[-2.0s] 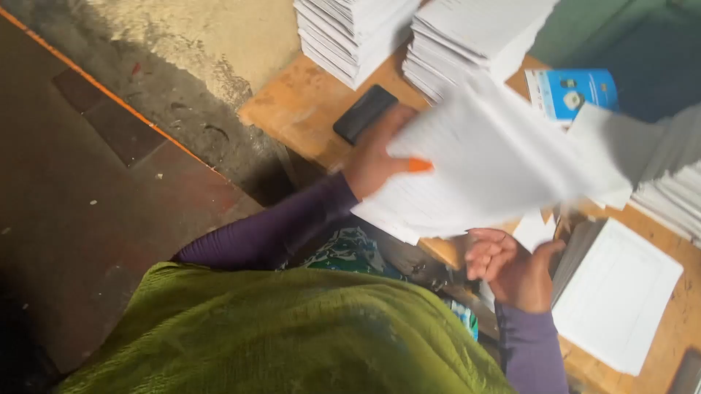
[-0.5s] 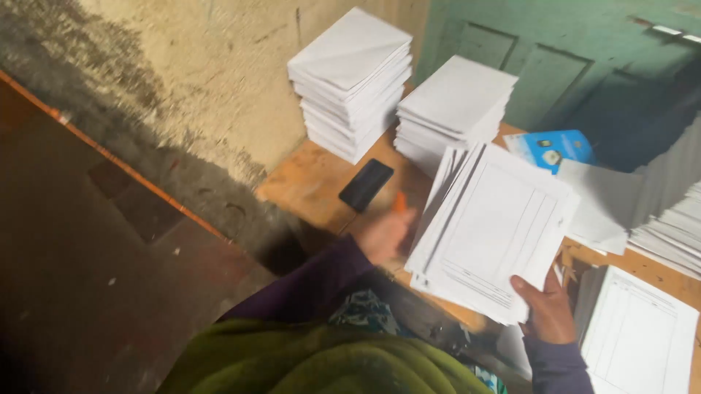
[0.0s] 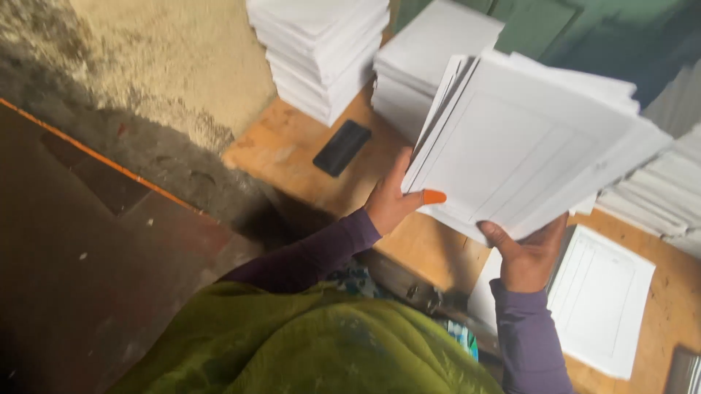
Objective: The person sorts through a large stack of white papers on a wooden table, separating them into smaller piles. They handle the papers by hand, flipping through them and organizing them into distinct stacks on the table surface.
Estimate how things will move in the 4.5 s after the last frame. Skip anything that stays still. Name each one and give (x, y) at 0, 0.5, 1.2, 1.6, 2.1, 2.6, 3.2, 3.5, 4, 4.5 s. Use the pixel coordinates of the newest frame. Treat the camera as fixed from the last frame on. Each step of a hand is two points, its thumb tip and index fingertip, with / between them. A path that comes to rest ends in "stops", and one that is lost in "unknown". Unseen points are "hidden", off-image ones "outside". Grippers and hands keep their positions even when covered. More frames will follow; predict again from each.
thick bundle of printed booklets: (526, 148) (458, 203) (461, 195) (457, 185) (439, 202) (466, 174) (462, 206) (454, 201) (457, 209) (529, 356)
left hand: (443, 198)/(422, 145) (428, 228)/(407, 169) (440, 201)/(410, 148) (430, 205)/(414, 153) (393, 211)/(392, 200) (435, 204)/(426, 153) (424, 219)/(405, 177) (430, 216)/(409, 184) (439, 218)/(429, 186) (560, 367)/(559, 357)
right hand: (478, 223)/(550, 186) (440, 231)/(489, 199) (431, 220)/(485, 190) (451, 215)/(493, 191) (455, 216)/(468, 189) (445, 216)/(492, 185) (426, 228)/(465, 202) (423, 230)/(455, 209) (453, 237)/(481, 215) (572, 361)/(534, 329)

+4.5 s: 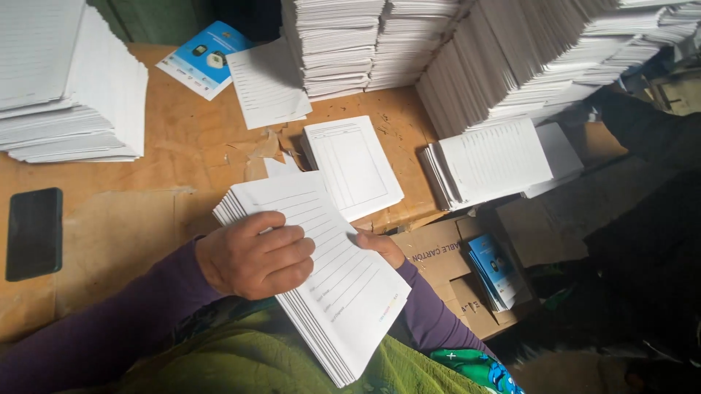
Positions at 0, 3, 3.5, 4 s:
right hand: (357, 234)/(326, 235) (269, 276)/(250, 270) (273, 289)/(249, 287) (274, 277)/(270, 276)

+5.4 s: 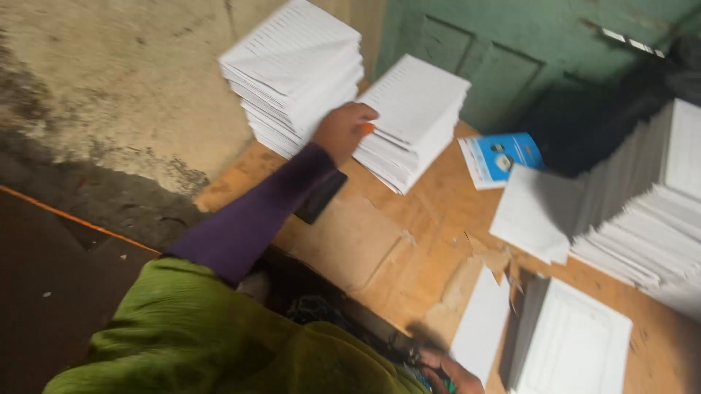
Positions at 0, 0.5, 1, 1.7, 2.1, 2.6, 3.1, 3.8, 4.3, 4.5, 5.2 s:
batch of lined folded sheets: (414, 101) (411, 102) (414, 109) (412, 109) (413, 103) (414, 107) (415, 106) (412, 195) (382, 274) (408, 283) (430, 268)
left hand: (369, 127)/(377, 119) (393, 93)/(369, 84) (388, 104)/(368, 96) (377, 113)/(363, 102) (367, 117)/(363, 104) (365, 118)/(361, 105) (376, 113)/(369, 100) (354, 208)/(366, 188) (368, 266)/(370, 250) (356, 247)/(369, 252) (368, 285)/(384, 281)
right hand: (423, 377)/(417, 355) (442, 318)/(442, 301) (443, 175)/(428, 171) (438, 144)/(424, 158) (414, 139)/(419, 144) (413, 141)/(417, 140) (407, 144)/(424, 141) (456, 265)/(489, 227) unknown

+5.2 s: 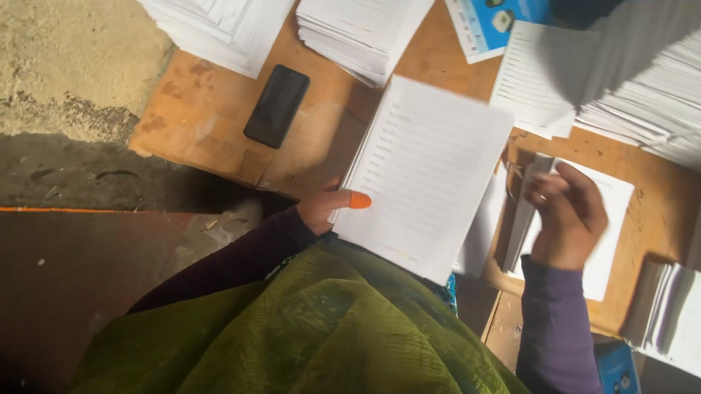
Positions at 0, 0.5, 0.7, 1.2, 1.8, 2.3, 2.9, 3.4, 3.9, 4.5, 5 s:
batch of lined folded sheets: (422, 177) (492, 223) (525, 240) (552, 268) stops
folded form section with table: hidden (573, 236) (573, 236) (581, 245) (582, 280) outside (625, 285) (619, 279) (490, 201) (509, 200) (526, 200)
lined folded cover sheet: hidden hidden hidden (482, 201) (482, 201) (482, 201) (482, 201) (487, 203) (410, 157) (448, 212) (420, 190)
left hand: (355, 208)/(372, 200) (432, 216)/(408, 186) (441, 223)/(408, 197) (521, 275)/(515, 261) (492, 277)/(502, 262) (473, 262)/(456, 240) (468, 252)/(454, 234) (463, 232)/(462, 227) (362, 162)/(390, 165) (395, 195)/(384, 171) (376, 178)/(387, 163)
right hand: (540, 181)/(551, 165) (600, 307)/(615, 297) (590, 298)/(628, 295) (606, 301)/(618, 306) (571, 331)/(578, 325) outside (598, 345)/(624, 334) (592, 343)/(607, 331) (500, 257)/(509, 240) (464, 260)/(476, 232) (503, 282)/(541, 270)

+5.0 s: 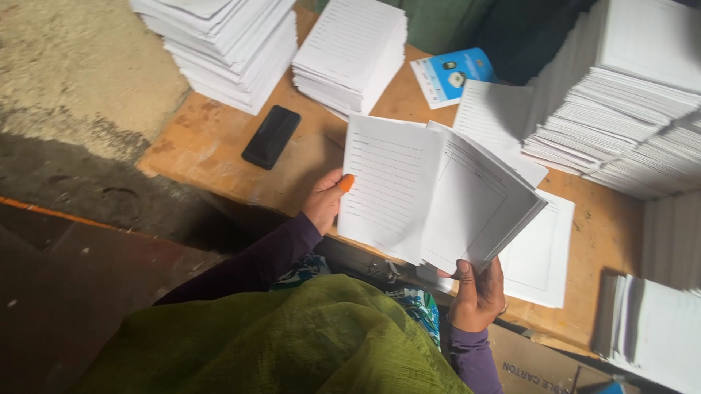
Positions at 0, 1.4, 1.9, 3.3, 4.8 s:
folded form section with table: (480, 199) (445, 271) (441, 275) (515, 227) hidden
lined folded cover sheet: (389, 188) (419, 199) (419, 199) (404, 183) (335, 189)
left hand: (352, 179)/(363, 169) (376, 232)/(405, 220) (374, 236)/(401, 222) (366, 180)/(377, 170) (463, 263)/(469, 244)
right hand: (465, 270)/(495, 255) (498, 260)/(466, 228) (467, 266)/(460, 224) (506, 275)/(523, 292) (506, 287)/(571, 288)

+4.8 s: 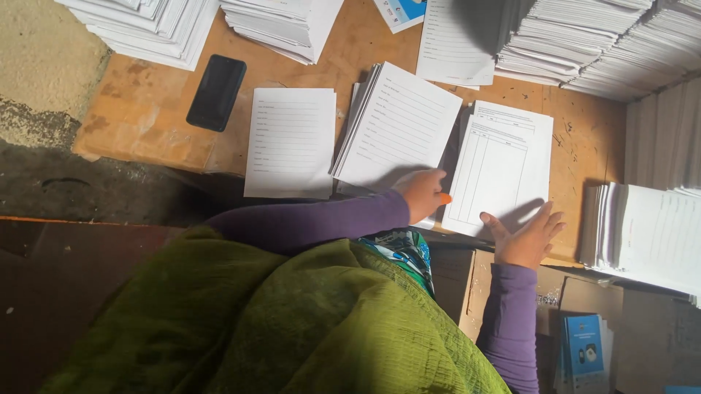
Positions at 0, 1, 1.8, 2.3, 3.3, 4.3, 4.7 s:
folded form section with table: (487, 181) (470, 232) (563, 170) (560, 161) hidden hidden hidden
lined folded cover sheet: (401, 130) (401, 130) (401, 130) (409, 130) (309, 142) (305, 149) (305, 149)
folded form section with table: hidden hidden hidden hidden (515, 164) (492, 194) (468, 242)
left hand: (437, 199)/(442, 178) (398, 190)/(406, 194) (412, 196)/(391, 174) (402, 165)/(396, 159) (275, 145)/(276, 125) (421, 187)/(407, 201) (420, 213)/(445, 219)
right hand: (484, 215)/(548, 204) (489, 232)/(468, 202) (533, 216)/(565, 207) (532, 218)/(562, 205) (446, 185)/(463, 172) (475, 223)/(517, 206) (488, 237)/(475, 207)

